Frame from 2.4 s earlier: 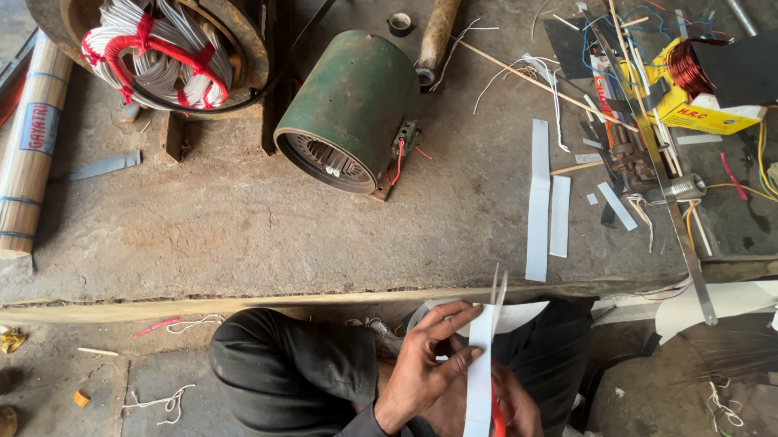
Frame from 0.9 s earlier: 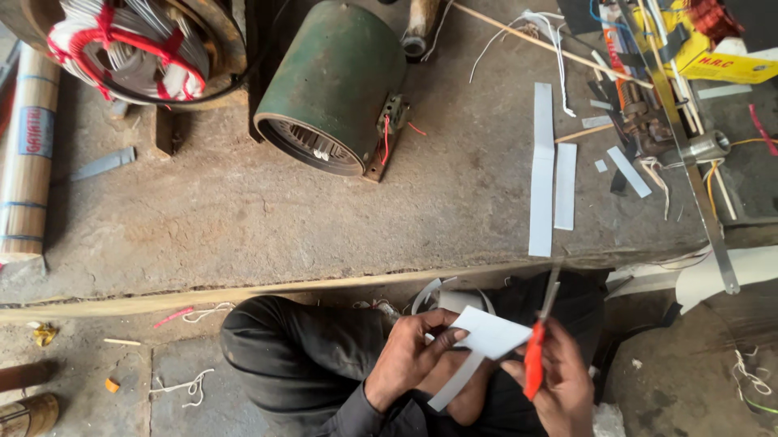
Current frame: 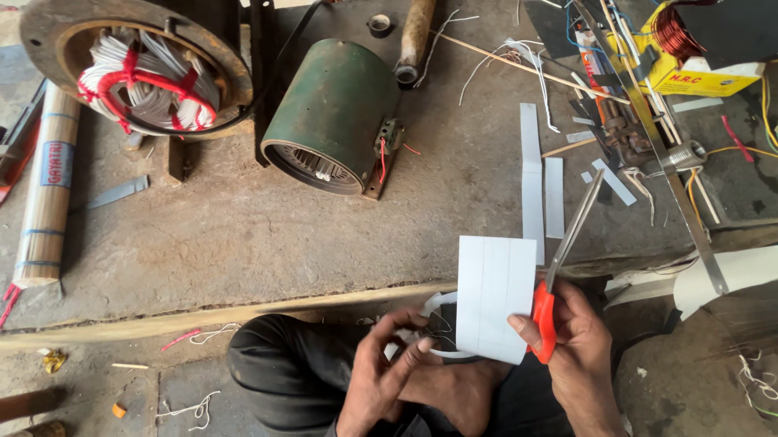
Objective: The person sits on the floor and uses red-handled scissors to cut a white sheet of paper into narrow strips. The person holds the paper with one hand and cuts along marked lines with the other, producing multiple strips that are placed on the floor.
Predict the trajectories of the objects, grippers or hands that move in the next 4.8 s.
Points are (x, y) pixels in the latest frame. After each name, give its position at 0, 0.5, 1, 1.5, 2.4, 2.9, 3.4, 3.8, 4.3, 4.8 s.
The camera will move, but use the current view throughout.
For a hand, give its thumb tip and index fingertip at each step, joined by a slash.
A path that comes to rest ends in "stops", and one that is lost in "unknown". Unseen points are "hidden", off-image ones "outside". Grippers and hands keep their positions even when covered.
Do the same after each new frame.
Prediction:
red-handled scissors: (550, 285) (548, 282) (562, 221) (508, 412) (487, 374) (487, 376) (488, 376) (489, 377) (491, 378) (494, 382)
white lined paper sheet: (495, 297) (490, 301) (474, 281) (478, 247) stops
left hand: (430, 346)/(420, 310) (433, 340)/(420, 289) (445, 326)/(451, 331) (459, 324)/(468, 317) (462, 332)/(462, 336) stops
right hand: (517, 322)/(535, 278) (518, 322)/(529, 277) (525, 247)/(554, 208) (480, 416)/(483, 377) (486, 429)/(476, 375) (486, 425)/(479, 375) (489, 429)/(482, 376) (487, 431)/(482, 378) (486, 429)/(483, 382) (485, 429)/(486, 384)

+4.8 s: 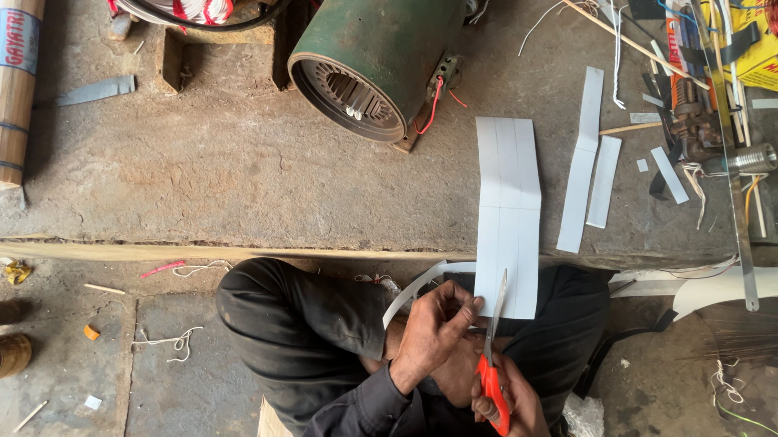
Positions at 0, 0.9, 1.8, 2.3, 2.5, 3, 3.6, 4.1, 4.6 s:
white lined paper sheet: (508, 218) (509, 220) (513, 227) (513, 227) (513, 228) (515, 229) (517, 234) (516, 232) (518, 238)
left hand: (478, 305)/(474, 308) (477, 307)/(473, 310) (482, 299)/(479, 278) (482, 300)/(479, 277) (483, 301)/(480, 277) (485, 306)/(481, 281) (485, 313)/(482, 282) (482, 304)/(479, 266) (487, 319)/(498, 273)

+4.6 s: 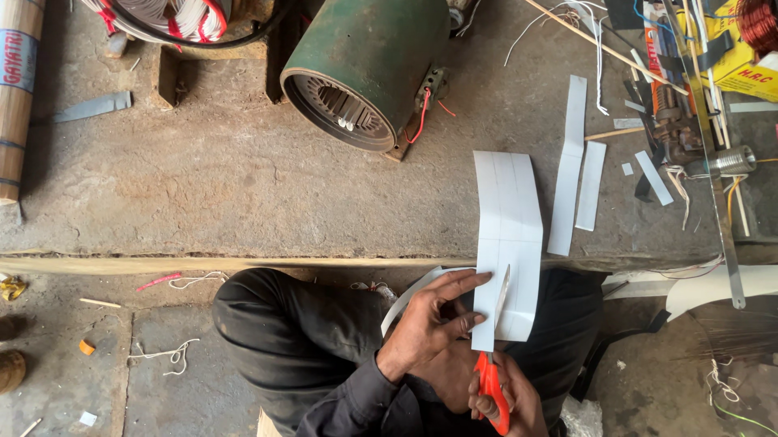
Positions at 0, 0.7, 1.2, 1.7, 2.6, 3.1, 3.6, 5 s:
red-handled scissors: (491, 358) (489, 361) (491, 366) (491, 369) (493, 377) (495, 383) (503, 386) (506, 386)
white lined paper sheet: (509, 244) (508, 243) (511, 247) (512, 248) (511, 253) (514, 252) (516, 256) (518, 257)
left hand: (481, 324)/(491, 278) (482, 324)/(492, 277) (484, 334)/(493, 288) (483, 337)/(494, 290) (482, 313)/(490, 270) (480, 324)/(492, 275) (483, 329)/(495, 281) (479, 341)/(494, 289)
right hand: (478, 397)/(479, 354) (478, 397)/(478, 356) (478, 395)/(477, 350) (477, 393)/(478, 349) (471, 397)/(477, 350) (479, 391)/(480, 350) (480, 388)/(485, 347) (489, 381)/(486, 340)

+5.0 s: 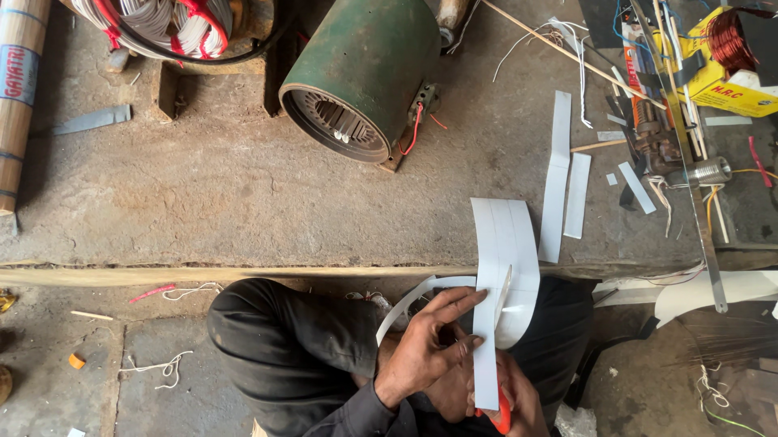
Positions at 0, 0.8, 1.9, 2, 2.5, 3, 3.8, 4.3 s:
red-handled scissors: (501, 395) (501, 395) (499, 388) (500, 388) (497, 380) (491, 378) (499, 383) (499, 383)
left hand: (473, 348)/(486, 296) (473, 350)/(487, 298) (476, 332)/(491, 288) (477, 333)/(491, 289) (479, 332)/(491, 290) (479, 321)/(490, 279) (483, 329)/(492, 285) (485, 332)/(492, 289)
right hand: (484, 390)/(480, 350) (481, 386)/(482, 355) (498, 355)/(501, 376) (500, 354)/(499, 368) (491, 367)/(479, 353) (489, 379)/(486, 351) (490, 389)/(481, 352) (483, 384)/(483, 351)

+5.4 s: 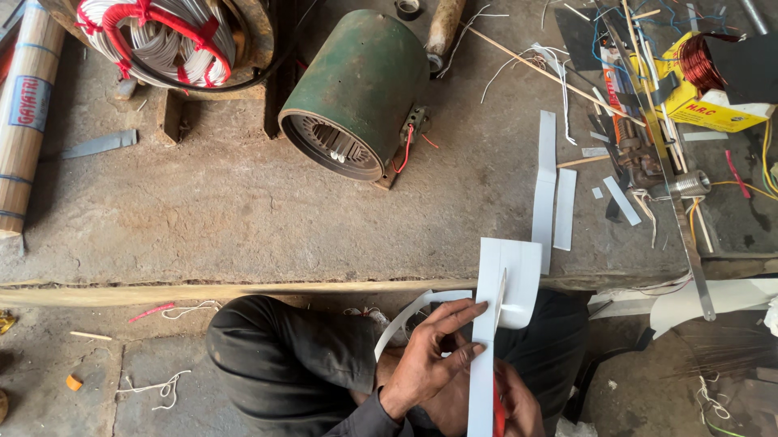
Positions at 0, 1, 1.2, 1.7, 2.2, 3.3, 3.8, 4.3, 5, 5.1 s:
red-handled scissors: (497, 388) (499, 391) (498, 391) (501, 391) (503, 383) (502, 366) (505, 366) (504, 359) (491, 347) (493, 349)
white lined paper sheet: (513, 279) (511, 286) (513, 288) (515, 292) (521, 295) (525, 301) (529, 305) (529, 309) (520, 320) (520, 323)
left hand: (481, 354)/(486, 309) (479, 332)/(484, 290) (479, 333)/(484, 292) (481, 337)/(488, 297) (484, 342)/(491, 301) (487, 354)/(496, 309) (488, 357)/(497, 314) (478, 365)/(498, 321) (492, 323)/(503, 295) (493, 327)/(499, 296)
right hand: (478, 399)/(485, 357) (493, 378)/(479, 361) (486, 383)/(481, 359) (488, 385)/(484, 356) (506, 364)/(484, 354) (494, 371)/(490, 345) (492, 376)/(493, 341) (490, 382)/(494, 339) (484, 395)/(480, 341) (485, 394)/(478, 341)

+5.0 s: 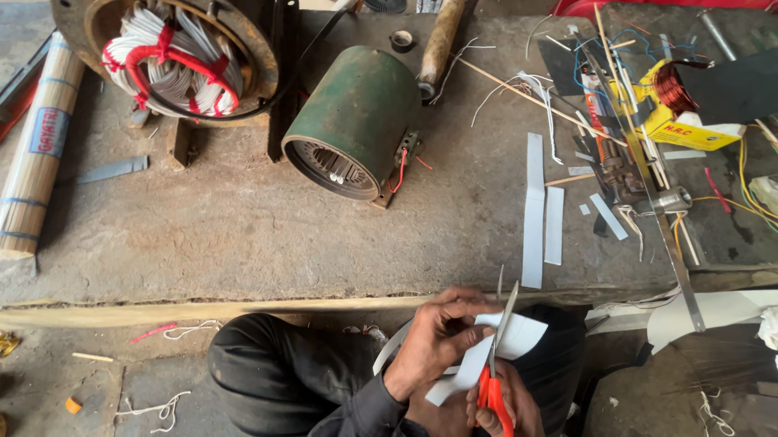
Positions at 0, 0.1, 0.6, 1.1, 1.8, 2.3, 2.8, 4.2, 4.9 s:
red-handled scissors: (492, 364) (494, 366) (497, 375) (500, 380) (498, 378) (502, 366) (544, 366) (526, 373) (498, 281)
white lined paper sheet: (518, 334) (518, 337) (520, 339) (524, 337) (521, 335) (486, 335) (454, 335) (468, 350) (462, 297)
narrow white paper strip: hidden hidden (478, 377) (485, 375) (485, 377) (484, 364) (409, 356) (346, 355) (346, 355)
left hand: (491, 336)/(501, 308) (492, 340)/(498, 310) (488, 338)/(493, 320) (494, 346)/(497, 320) (490, 348)/(495, 322) (488, 349)/(489, 321) (409, 331)/(402, 312) (463, 312)/(463, 305) (445, 374)/(446, 375)
right hand: (485, 411)/(481, 358) (486, 410)/(480, 359) (493, 412)/(485, 355) (492, 413)/(486, 359) (480, 405)/(483, 363) (487, 408)/(493, 354) (520, 401)/(542, 359) (504, 412)/(513, 365) (472, 305)/(493, 275)

